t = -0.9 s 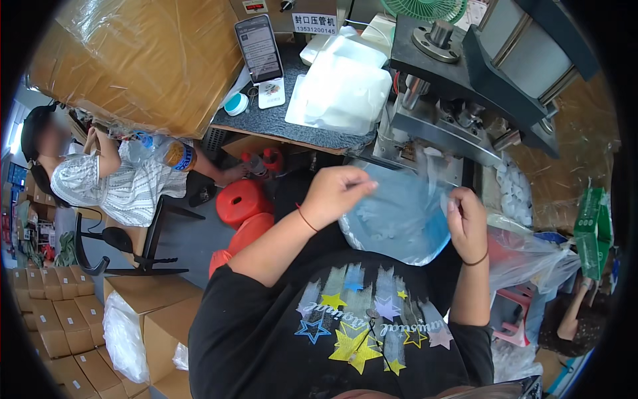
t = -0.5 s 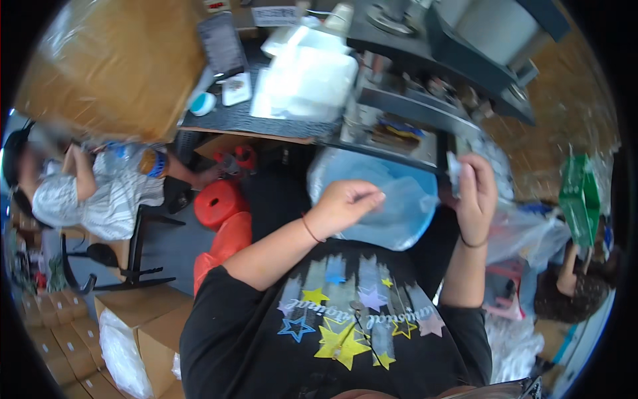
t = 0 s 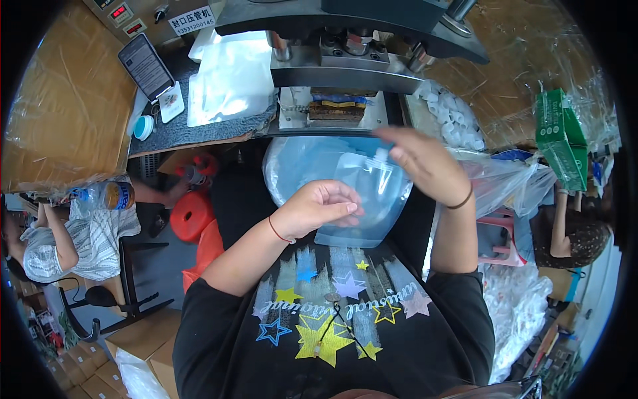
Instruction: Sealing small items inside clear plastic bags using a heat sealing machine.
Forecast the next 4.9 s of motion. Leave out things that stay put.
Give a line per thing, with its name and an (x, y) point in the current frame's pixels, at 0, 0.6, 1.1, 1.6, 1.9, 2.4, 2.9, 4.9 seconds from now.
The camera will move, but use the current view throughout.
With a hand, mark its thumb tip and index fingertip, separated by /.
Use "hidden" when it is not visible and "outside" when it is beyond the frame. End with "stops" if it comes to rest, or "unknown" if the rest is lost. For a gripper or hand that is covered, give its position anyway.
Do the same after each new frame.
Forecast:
clear plastic bag: (363, 199) (339, 158) (339, 158) hidden hidden hidden hidden hidden
clear plastic bag: hidden hidden (312, 146) (363, 199) (341, 157) (342, 162) hidden hidden
clear plastic bag: hidden hidden hidden hidden hidden (252, 121) (344, 168) hidden
small white plastic spout: hidden hidden hidden hidden hidden (413, 142) (362, 125) hidden
left hand: (353, 199)/(357, 202) (276, 106)/(258, 92) (286, 156)/(290, 156) (353, 200)/(362, 199) (334, 149)/(341, 145) (256, 138)/(254, 125) (319, 171)/(321, 173) (256, 141)/(257, 131)
right hand: (403, 144)/(394, 131) (438, 125)/(435, 111) (387, 145)/(382, 136) (387, 139)/(383, 136) (413, 138)/(419, 131) (412, 146)/(408, 137) (376, 124)/(373, 119) (432, 144)/(434, 132)

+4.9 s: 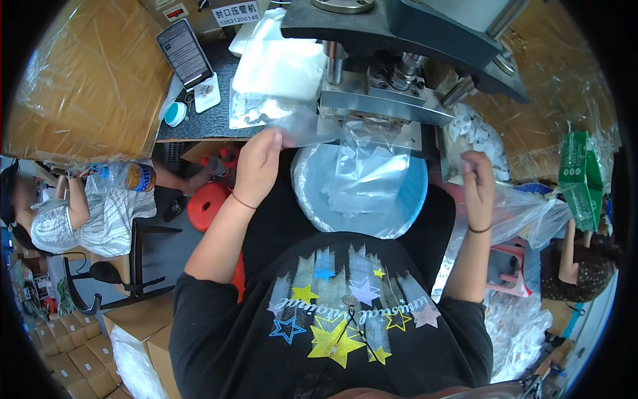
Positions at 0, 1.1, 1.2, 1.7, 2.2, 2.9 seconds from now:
clear plastic bag: (297, 124) (373, 176) (372, 177) (372, 177) hidden hidden
clear plastic bag: hidden (271, 101) (271, 101) (343, 161) (382, 216) (371, 173)
small white plastic spout: hidden hidden hidden (413, 159) (410, 179) hidden
left hand: (288, 144)/(290, 134) (365, 162)/(373, 156) (339, 136)/(329, 120) (311, 159)/(314, 158) (380, 209)/(385, 215) (315, 105)/(306, 94)
right hand: (458, 167)/(462, 155) (456, 145)/(453, 130) (458, 144)/(457, 127) (424, 161)/(424, 153) (415, 171)/(410, 162) (453, 146)/(458, 135)

